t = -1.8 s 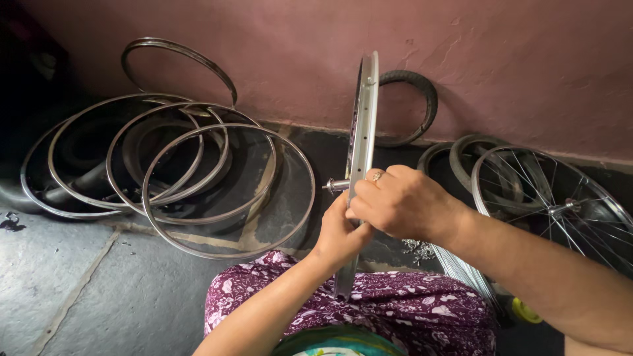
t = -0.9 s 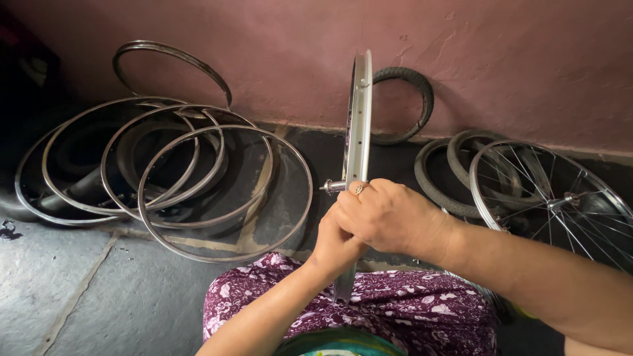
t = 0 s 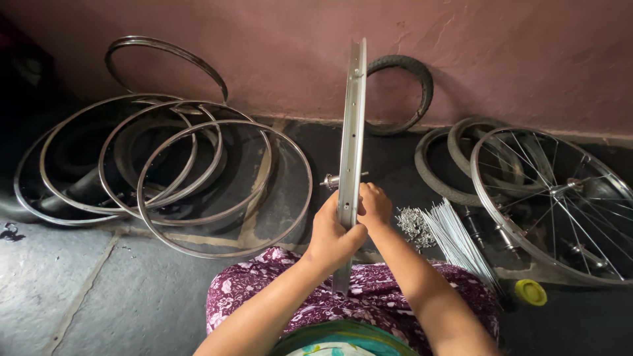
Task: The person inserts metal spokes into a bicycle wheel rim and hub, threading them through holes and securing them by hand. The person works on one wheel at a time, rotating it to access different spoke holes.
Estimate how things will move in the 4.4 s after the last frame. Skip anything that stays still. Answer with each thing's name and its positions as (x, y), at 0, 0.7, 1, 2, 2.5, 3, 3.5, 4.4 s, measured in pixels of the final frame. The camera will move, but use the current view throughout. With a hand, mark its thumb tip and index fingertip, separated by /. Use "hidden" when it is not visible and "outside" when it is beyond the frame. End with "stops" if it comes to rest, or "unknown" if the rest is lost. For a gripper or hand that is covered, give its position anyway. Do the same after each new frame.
silver bicycle wheel rim with hub and spokes: (350, 163) (344, 145) (351, 133) (356, 158) (361, 160) (355, 162) (354, 157) (355, 156)
left hand: (360, 225)/(359, 203) (351, 153)/(337, 122) (350, 213)/(341, 195) (363, 222)/(352, 187) (362, 224)/(354, 189) (357, 227)/(359, 196) (357, 236)/(358, 204) (357, 240)/(358, 211)
right hand: (353, 197)/(359, 192) (367, 198)/(370, 202) (368, 205)/(363, 204) (368, 179)/(359, 182) (363, 184)/(355, 188) (379, 199)/(374, 205) (412, 238)/(419, 230) (419, 230)/(418, 228)

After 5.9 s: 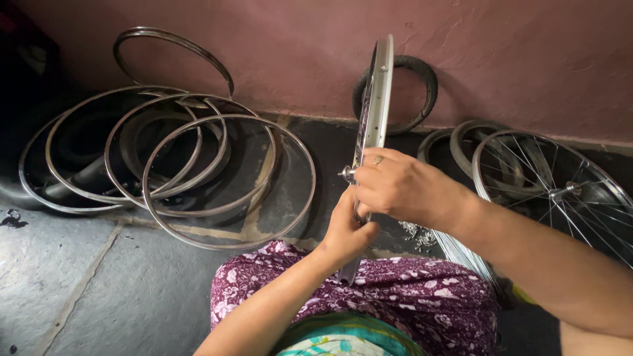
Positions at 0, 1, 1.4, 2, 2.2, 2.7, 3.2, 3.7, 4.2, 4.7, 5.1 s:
silver bicycle wheel rim with hub and spokes: (369, 153) (368, 155) (369, 154) (366, 157) (367, 156) (361, 157) (360, 159) (357, 142) (367, 140) (364, 155) (358, 156)
left hand: (373, 223)/(374, 191) (377, 222)/(372, 196) (378, 224)/(374, 202) (376, 225)/(372, 202) (377, 226)/(370, 206) (364, 231)/(362, 209) (362, 236)/(362, 207) (366, 162)/(359, 130) (359, 209)/(356, 201) (374, 213)/(366, 196) (368, 215)/(361, 193)
right hand: (361, 208)/(364, 196) (365, 205)/(367, 202) (365, 206)/(366, 203) (367, 211)/(361, 205) (359, 209)/(361, 206) (390, 175)/(397, 177) (364, 182)/(368, 189) (363, 193)/(366, 198) (372, 204)/(365, 203) (377, 180)/(372, 184) (365, 182)/(351, 171)

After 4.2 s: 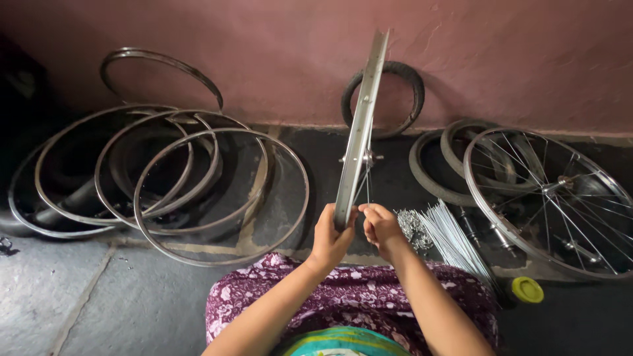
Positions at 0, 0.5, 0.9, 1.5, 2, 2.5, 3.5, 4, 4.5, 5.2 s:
silver bicycle wheel rim with hub and spokes: (357, 146) (353, 162) (348, 164) (351, 164) (344, 164) (343, 164) (359, 161) stops
left hand: (353, 217)/(349, 208) (366, 220)/(357, 203) (360, 223)/(353, 200) (361, 226)/(357, 207) (356, 222)/(349, 213) (354, 228)/(345, 198) (360, 231)/(356, 203) (360, 232)/(349, 191) (362, 235)/(360, 197) (365, 237)/(365, 215)
right hand: (366, 210)/(359, 210) (369, 186)/(364, 191) (357, 188)/(343, 179) (360, 188)/(347, 190) (340, 222)/(348, 207) (351, 190)/(347, 181) (349, 207)/(351, 204) (354, 198)/(356, 186) (351, 206)/(353, 188) (355, 207)/(355, 194)

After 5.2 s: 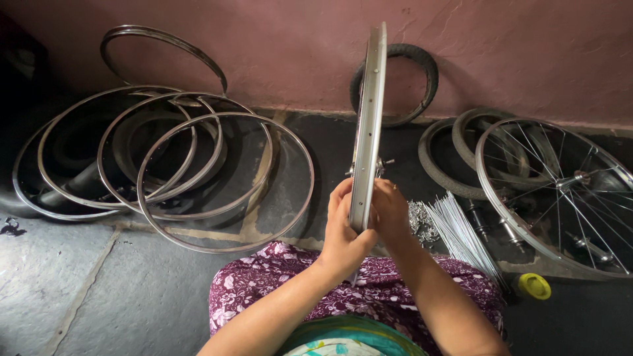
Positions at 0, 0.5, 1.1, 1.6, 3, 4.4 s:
left hand: (371, 229)/(373, 208) (368, 230)/(369, 187) (364, 225)/(356, 184) (368, 224)/(358, 197) (364, 225)/(365, 201) (371, 220)/(369, 196)
right hand: (361, 198)/(362, 184) (359, 203)/(360, 187) (371, 192)/(368, 186) (356, 203)/(358, 191) (415, 226)/(419, 219) (395, 204)/(386, 191)

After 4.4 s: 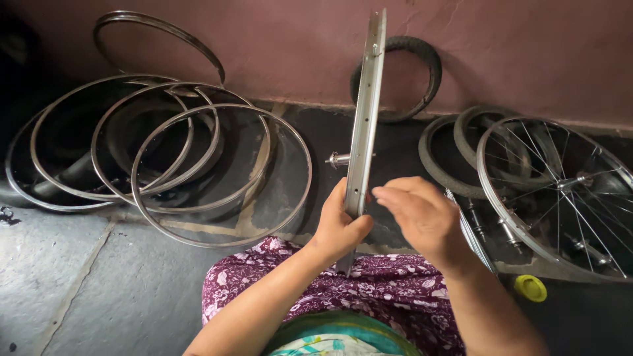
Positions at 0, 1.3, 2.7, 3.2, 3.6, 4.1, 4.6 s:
silver bicycle wheel rim with hub and spokes: (362, 142) (367, 146) (364, 147) (366, 146) (362, 147) (356, 146) (346, 143)
left hand: (367, 219)/(366, 195) (381, 213)/(375, 191) (381, 217)/(372, 195) (380, 221)/(372, 198) (376, 216)/(369, 195) (359, 224)/(361, 196) (350, 224)/(352, 198)
right hand: (391, 204)/(383, 192) (370, 206)/(367, 204) (361, 208)/(362, 207) (366, 212)/(370, 208) (361, 213)/(361, 208) (386, 157)/(395, 169) (358, 167)/(363, 174)

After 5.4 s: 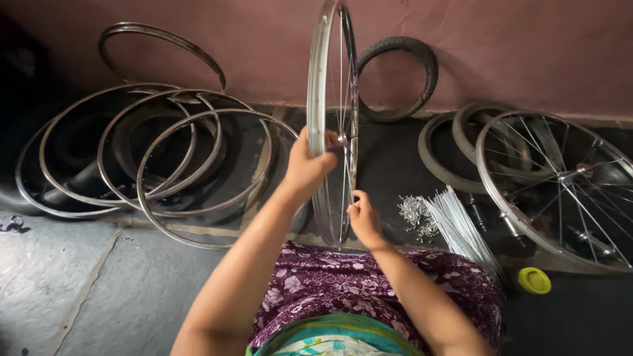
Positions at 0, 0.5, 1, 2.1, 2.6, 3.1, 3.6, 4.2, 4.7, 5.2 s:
silver bicycle wheel rim with hub and spokes: (333, 129) (347, 121) (351, 144) (358, 149) (358, 147) (370, 148) (366, 142) (354, 139) stops
left hand: (331, 158)/(330, 138) (339, 196)/(329, 178) (362, 181)/(357, 156) (361, 206)/(354, 199) (361, 203)/(354, 203) (368, 220)/(361, 184) (367, 218)/(369, 193) (358, 219)/(360, 196) stops
right hand: (350, 203)/(353, 191) (356, 200)/(352, 193) (365, 210)/(364, 204) (357, 197)/(358, 183) (354, 202)/(354, 194) (366, 183)/(368, 175) (415, 207)/(416, 196) (424, 216)/(425, 222) (422, 218)/(427, 225) (426, 231)/(428, 226)

